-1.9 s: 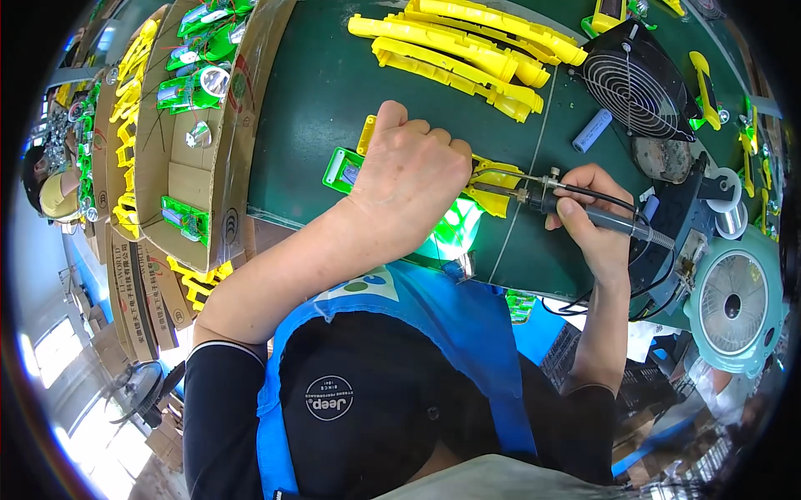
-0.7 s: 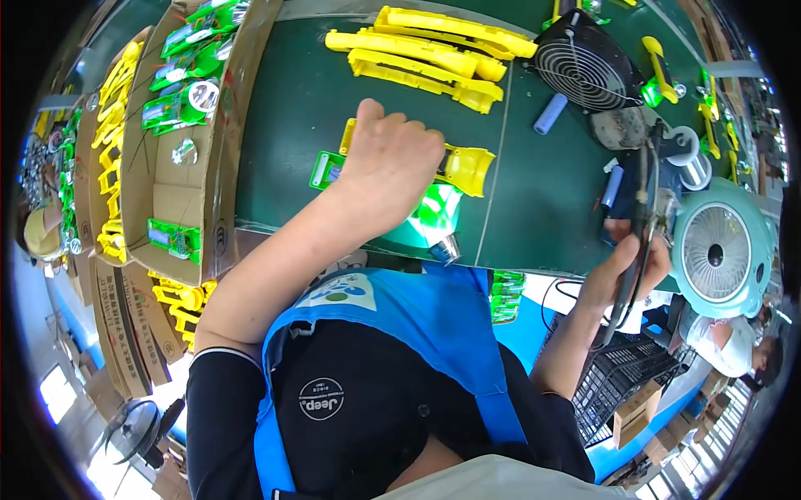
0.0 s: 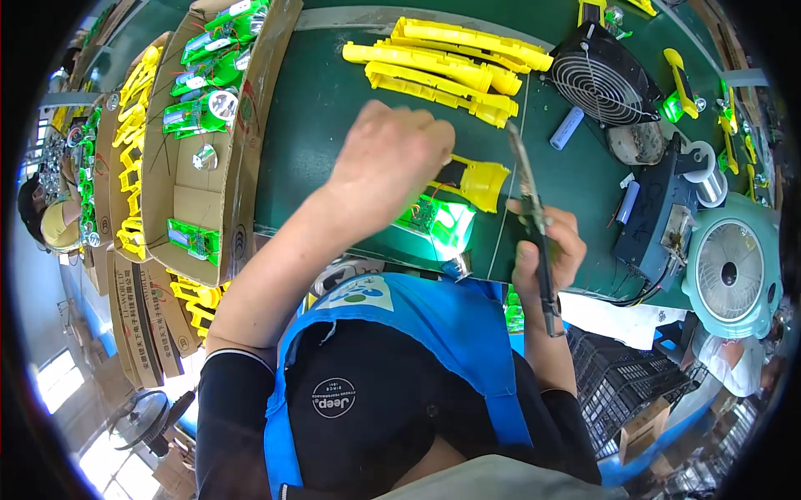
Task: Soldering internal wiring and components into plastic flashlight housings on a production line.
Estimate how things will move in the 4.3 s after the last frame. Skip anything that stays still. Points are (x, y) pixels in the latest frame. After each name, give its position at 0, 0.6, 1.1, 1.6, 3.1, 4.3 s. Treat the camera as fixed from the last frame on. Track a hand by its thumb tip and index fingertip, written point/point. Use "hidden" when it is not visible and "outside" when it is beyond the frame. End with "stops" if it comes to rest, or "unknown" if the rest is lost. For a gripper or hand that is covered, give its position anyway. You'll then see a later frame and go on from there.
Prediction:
soldering iron with solder feed tube: (536, 225) (577, 235) (559, 224) (563, 226) (561, 220) (568, 206)
yellow flashlight housing with black panel: (444, 172) (388, 175) outside outside stops
green flashlight housing with battery and reflector: (419, 215) (396, 212) outside outside stops
yellow flashlight housing with black panel: (439, 94) (439, 94) (439, 94) (437, 99) (437, 159) (437, 159)
left hand: (434, 162)/(434, 152) (358, 219)/(340, 194) outside (405, 79)/(407, 66) outside (300, 213)/(308, 172)
right hand: (515, 244)/(545, 219) (568, 254)/(592, 229) (548, 241)/(570, 224) (556, 246)/(575, 225) (550, 245)/(569, 222) (565, 239)/(588, 206)

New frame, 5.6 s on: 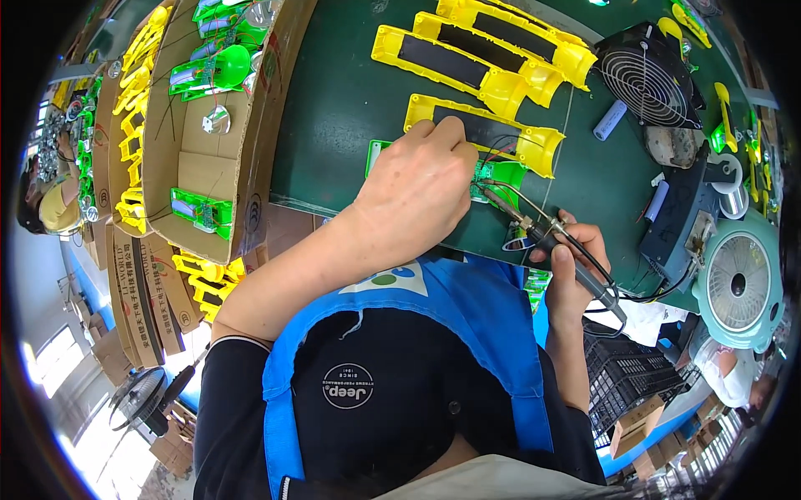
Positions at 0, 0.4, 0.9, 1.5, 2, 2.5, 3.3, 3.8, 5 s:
soldering iron with solder feed tube: (553, 247) (547, 246) (574, 234) (591, 216) (568, 156) (585, 198) (560, 197) (566, 201) (580, 201)
yellow flashlight housing with black panel: (483, 132) (483, 132) (483, 132) (483, 132) (502, 141) (506, 165) stops
green flashlight housing with battery and reflector: (448, 172) (449, 172) (449, 174) (430, 186) (444, 200) stops
left hand: (452, 177)/(453, 175) (453, 177)/(453, 174) (453, 176)/(452, 172) (442, 171)/(443, 152) (497, 146)/(492, 142) (460, 135)/(458, 130) (458, 144)/(464, 137) (459, 141)/(465, 136) (452, 139)/(440, 131)
right hand: (558, 241)/(562, 233) (544, 248)/(559, 239) (575, 247)/(585, 229) (588, 241)/(607, 218) (550, 178)/(579, 151) (586, 209)/(597, 193) (560, 189)/(560, 184) (570, 194)/(570, 186) (594, 211)/(593, 195)

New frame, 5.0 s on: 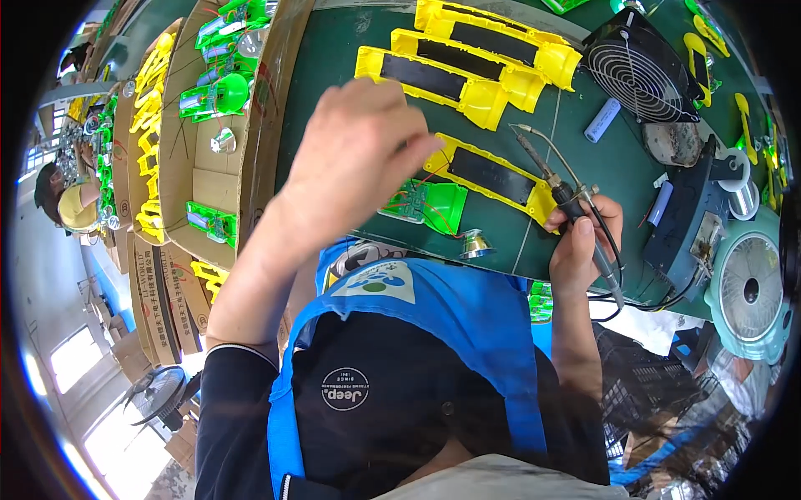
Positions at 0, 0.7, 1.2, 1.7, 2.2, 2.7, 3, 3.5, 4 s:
soldering iron with solder feed tube: (571, 207) (548, 182) (589, 223) (579, 228) (595, 239) (596, 236) (595, 235) (580, 235) (573, 235)
yellow flashlight housing with black panel: (493, 179) (473, 179) (471, 186) (469, 186) stops
left hand: (430, 153)/(417, 147) (480, 212)/(491, 203) (464, 193)/(470, 190) (468, 189)/(466, 188) (465, 189)/(466, 186) (466, 188)/(464, 187) (472, 189)/(466, 191) stops
right hand: (585, 218)/(585, 201) (558, 201)/(564, 177) (597, 212)/(587, 206) (579, 218)/(578, 212) (606, 236)/(601, 224) (607, 238)/(603, 221) (608, 236)/(602, 221) (589, 231)/(587, 219) (576, 230)/(576, 222)

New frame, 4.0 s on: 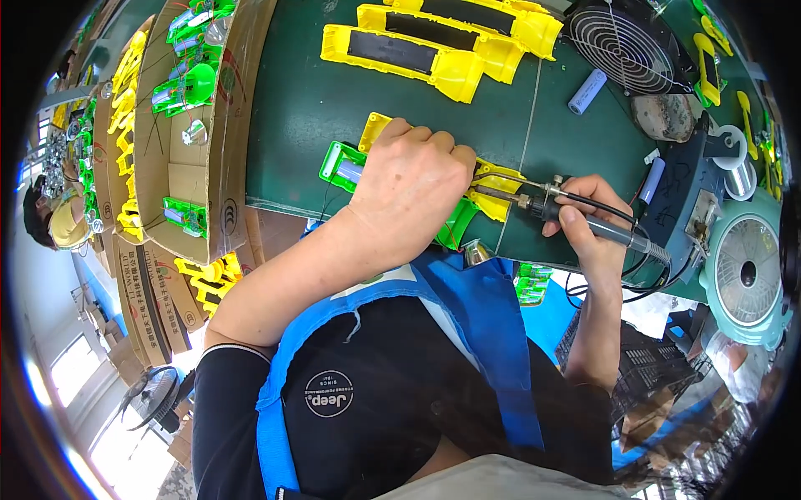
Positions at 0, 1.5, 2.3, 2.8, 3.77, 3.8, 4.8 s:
soldering iron with solder feed tube: (558, 212) (546, 204) (556, 196) (537, 222) (546, 226) (546, 223) (530, 118)
yellow flashlight housing with black panel: (441, 165) (441, 152) (444, 150) (443, 148) (443, 148) (443, 148) (395, 168)
yellow flashlight housing with black panel: (400, 57) (400, 57) (400, 57) (400, 57) (400, 57) (400, 57) (438, 87)
green flashlight housing with battery and reflector: (398, 192) (398, 192) (398, 192) (407, 204) (406, 202) (407, 200) (397, 211)
left hand: (447, 173)/(442, 173) (339, 201)/(309, 190) (341, 216)/(349, 204) (400, 209)/(403, 207) (400, 204)/(400, 203) (400, 203)/(401, 201) (358, 217)/(362, 176)
right hand: (562, 207)/(562, 199) (541, 224)/(563, 194) (567, 220)/(577, 191) (547, 215)/(541, 203) (557, 226)/(554, 209) (559, 224)/(554, 207) (515, 132)/(527, 108)

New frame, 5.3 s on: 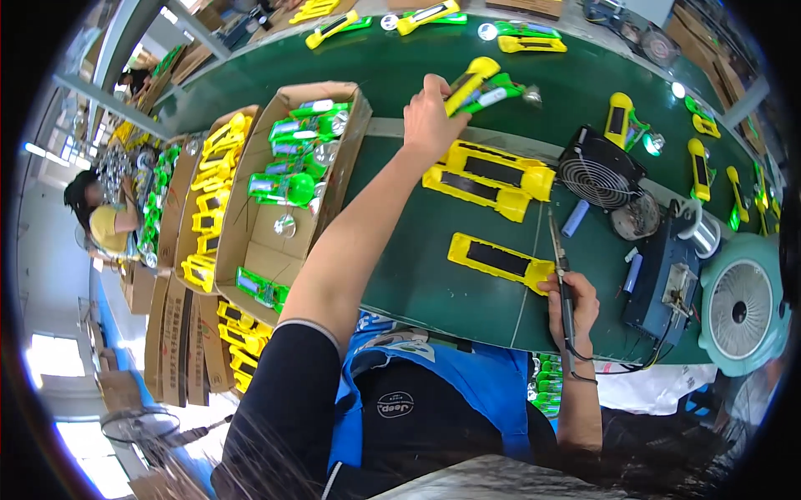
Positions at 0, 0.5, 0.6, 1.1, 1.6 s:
soldering iron with solder feed tube: (563, 278) (576, 283) (559, 278) (521, 246) (593, 303)
yellow flashlight housing with black panel: (503, 261) (515, 258) (502, 261) (469, 228) (472, 228)
green flashlight housing with battery and reflector: (280, 187) (280, 187) (280, 187) (275, 178) (461, 274)
left hand: (460, 120)/(443, 94) (294, 140)/(294, 133) (264, 176)/(271, 161) (263, 198)/(264, 169) (436, 284)/(449, 260)
right hand: (549, 290)/(565, 275) (560, 300)/(577, 279) (549, 294)/(564, 271) (519, 265)/(534, 240) (604, 313)/(605, 295)

